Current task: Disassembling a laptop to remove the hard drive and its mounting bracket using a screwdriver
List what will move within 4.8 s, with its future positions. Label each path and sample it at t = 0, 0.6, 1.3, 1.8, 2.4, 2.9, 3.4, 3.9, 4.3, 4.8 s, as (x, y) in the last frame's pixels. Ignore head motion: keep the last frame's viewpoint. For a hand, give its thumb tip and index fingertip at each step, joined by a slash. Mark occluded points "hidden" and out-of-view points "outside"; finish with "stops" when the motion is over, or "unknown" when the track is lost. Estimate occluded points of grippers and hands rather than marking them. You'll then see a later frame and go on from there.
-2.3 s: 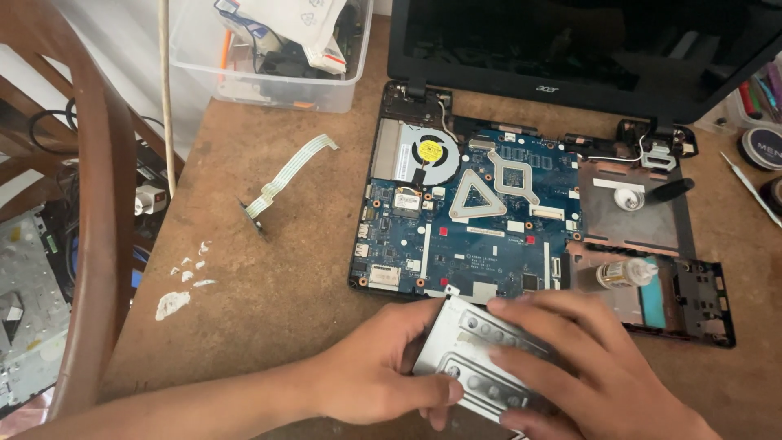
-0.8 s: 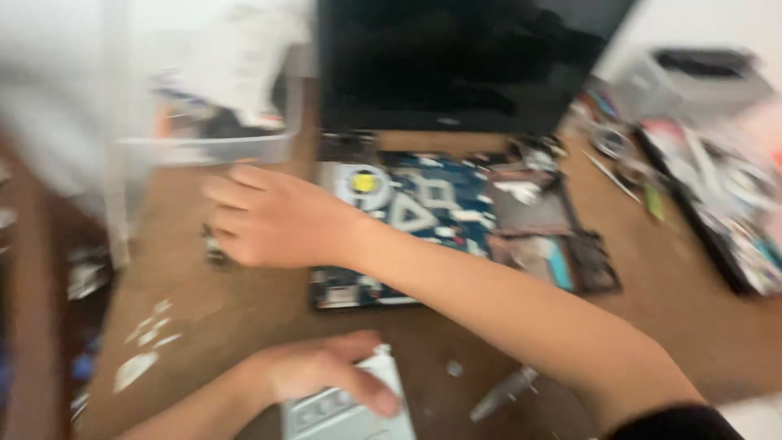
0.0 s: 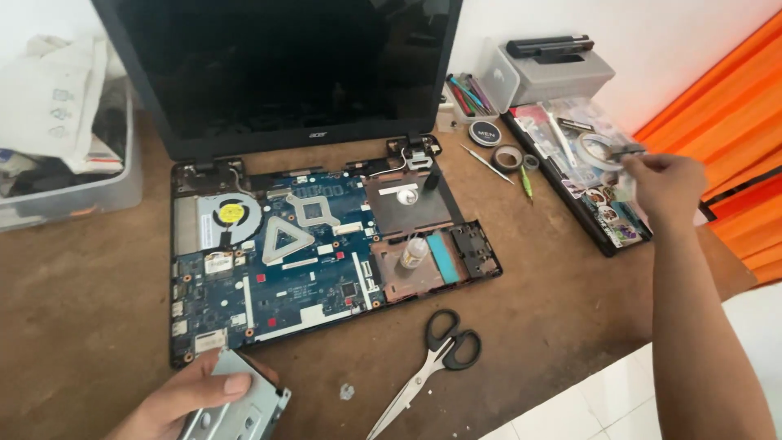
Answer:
hard drive in silver metal bracket: (238, 403) (238, 387) (235, 383) (197, 341) (200, 322) (200, 323) (200, 325) (204, 327) (214, 330) (218, 332)
white ribbon cable with small circuit board: (626, 165) (643, 179) hidden hidden (633, 176) stops
green precision screwdriver: (525, 181) (525, 181) (525, 181) (524, 176) (523, 171) (570, 120) (489, 140) (494, 106) (470, 62) (482, 93)
slim silver metal tool: (487, 165) (487, 165) (487, 165) (487, 165) (487, 165) (487, 165) (474, 153) hidden hidden hidden
left hand: (245, 376)/(275, 376) (237, 358)/(248, 365) (226, 349)/(241, 339) (190, 308)/(214, 295) (206, 310)/(213, 282) (202, 310)/(208, 279) (204, 311)/(207, 283) (208, 314)/(214, 285) (217, 319)/(222, 296) (220, 324)/(228, 296)
right hand: (627, 154)/(630, 164) (645, 181)/(656, 175) (669, 123)/(664, 138) (498, 158)/(493, 156) (536, 184)/(531, 181) (568, 143)/(567, 157) (486, 167)/(504, 163) (495, 137)/(494, 141) (473, 92)/(477, 88) (476, 106)/(489, 121)

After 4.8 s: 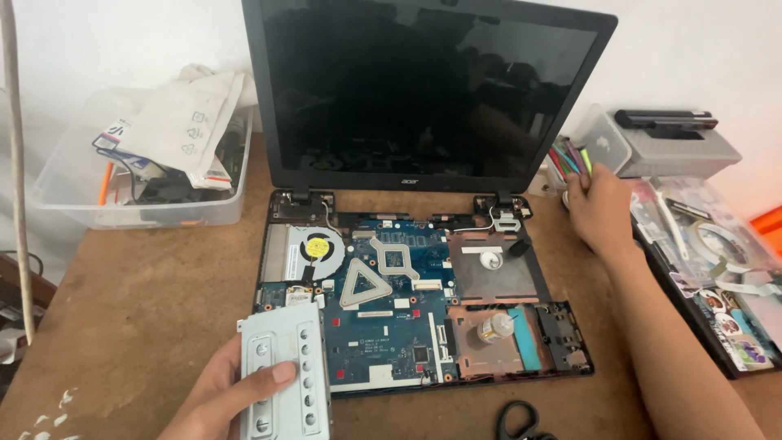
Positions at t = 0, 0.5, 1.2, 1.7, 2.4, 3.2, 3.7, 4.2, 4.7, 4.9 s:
hard drive in silver metal bracket: (285, 374) (290, 380) (328, 372) (338, 390) (333, 394) (331, 389) (333, 390) (329, 384) stops
green precision screwdriver: (585, 160) (680, 205) (477, 331) (564, 324) (513, 282) (550, 244) (571, 222) (653, 211) (656, 225) (658, 232)
small clear glue bottle: (494, 328) (494, 328) (494, 328) (494, 328) (495, 329) (561, 250) stops
black bottle cap: (518, 248) (518, 248) (518, 248) (518, 248) (518, 248) (518, 248) (535, 237) (601, 230) (581, 235) (580, 235)
left hand: (290, 367)/(299, 334) (299, 370)/(309, 328) (341, 328)/(345, 324) (355, 351)/(361, 327) (349, 345)/(359, 329) (347, 344)/(358, 324) stops
right hand: (576, 173)/(590, 191) (687, 187)/(629, 199) (477, 331)/(519, 302) (556, 304)/(562, 340) (496, 346)/(488, 319) (589, 240)/(606, 219) (538, 243)/(536, 229) (597, 232)/(600, 208) (570, 246)/(578, 214) (629, 223)/(627, 192)

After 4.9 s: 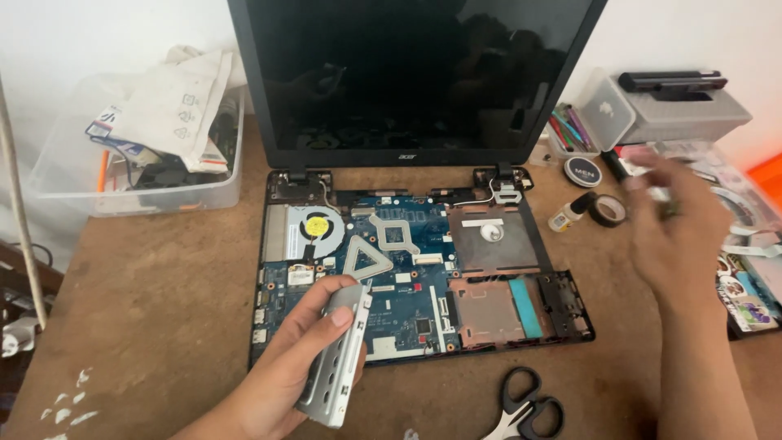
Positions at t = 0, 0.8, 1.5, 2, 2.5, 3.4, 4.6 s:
hard drive in silver metal bracket: (336, 354) (358, 360) (362, 362) (360, 364) (358, 357) (353, 335) (320, 323)
green precision screwdriver: (660, 196) (481, 279) (490, 306) (488, 303) (486, 330) (477, 360) (442, 355)
left hand: (348, 311)/(360, 295) (363, 326)/(373, 298) (360, 323)/(371, 300) (359, 325)/(370, 298) (355, 322)/(366, 293) (346, 302)/(353, 277) (308, 286)/(316, 265)
right hand: (631, 187)/(629, 157) (492, 268)/(494, 225) (467, 318)/(514, 290) (465, 316)/(509, 291) (462, 348)/(507, 314) (448, 368)/(495, 351) (431, 371)/(420, 349)

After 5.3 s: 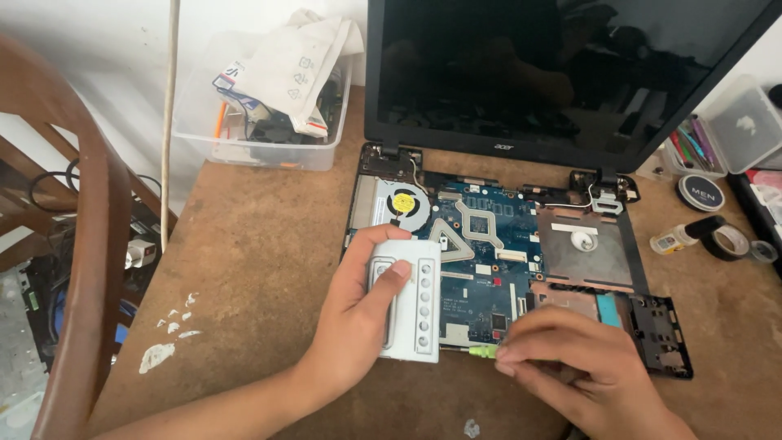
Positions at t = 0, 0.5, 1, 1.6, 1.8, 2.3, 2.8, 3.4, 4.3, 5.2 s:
green precision screwdriver: (491, 352) (516, 350) (518, 356) (517, 354) (494, 352) (520, 342) (645, 254) hidden hidden hidden
right hand: (506, 369)/(496, 351) (502, 367)/(494, 348) (494, 379)/(491, 319) (496, 365)/(486, 340) (499, 363)/(488, 357) (512, 356)/(504, 344) (646, 266)/(635, 246) (618, 251)/(612, 237) (596, 244)/(598, 229) (569, 284)/(559, 247)

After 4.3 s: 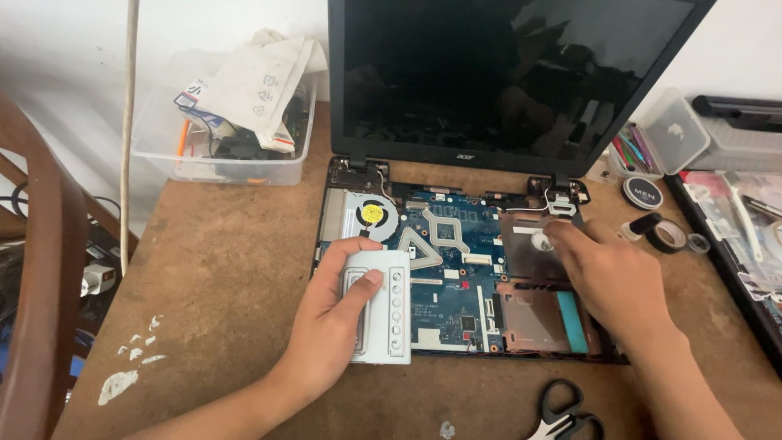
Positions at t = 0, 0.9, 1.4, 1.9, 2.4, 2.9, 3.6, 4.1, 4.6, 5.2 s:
hard drive in silver metal bracket: (378, 307) (381, 314) (375, 314) (386, 319) (413, 318) (422, 308) (427, 320) (430, 324) (426, 327) (415, 321)
green precision screwdriver: hidden hidden (454, 298) (500, 308) (515, 317) (527, 299) (510, 305) (511, 329) (515, 330) (502, 346)
left hand: (372, 274)/(379, 255) (379, 278)/(388, 260) (380, 278)/(392, 259) (390, 290)/(398, 259) (403, 312)/(380, 249) (416, 329)/(396, 248) (428, 341)/(402, 249) (434, 356)/(405, 264) (444, 367)/(412, 249) (447, 369)/(395, 247)
right hand: (554, 245)/(555, 231) (531, 284)/(519, 249) (476, 314)/(460, 287) (477, 320)/(493, 320) (447, 349)/(488, 344) (460, 327)/(506, 325) (467, 345)/(495, 335) (449, 386)/(490, 352) (459, 375)/(491, 353) (453, 374)/(483, 369)

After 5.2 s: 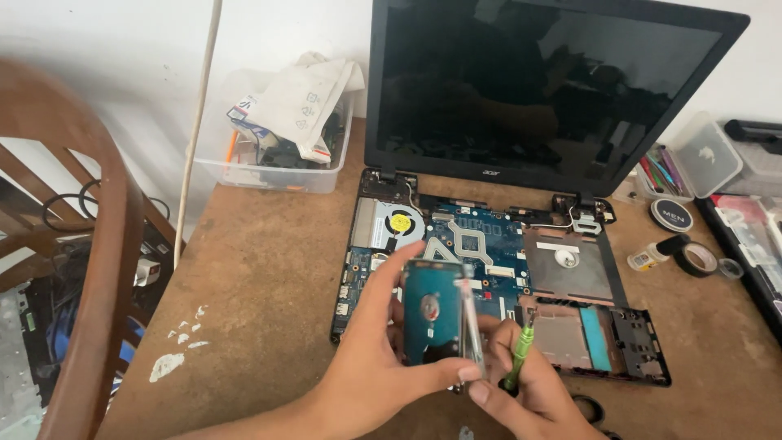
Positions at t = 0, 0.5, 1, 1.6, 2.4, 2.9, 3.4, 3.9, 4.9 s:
hard drive in silver metal bracket: (437, 320) (438, 328) (436, 334) stops
green precision screwdriver: (520, 351) (511, 361) (543, 326) (546, 324) (541, 325) (543, 330) (544, 331) (540, 328) (538, 328)
left hand: (468, 360)/(422, 249) (456, 402)/(443, 258) (438, 401)/(445, 271) (441, 404)/(443, 269) (440, 410)/(444, 273) stops
right hand: (472, 375)/(502, 372) (461, 385)/(495, 379) (543, 339)/(511, 352) (537, 332)/(526, 307) (531, 331)/(519, 310) (521, 337)/(518, 321) (518, 340)/(519, 327) (516, 337)/(513, 306) (513, 337)/(509, 313)

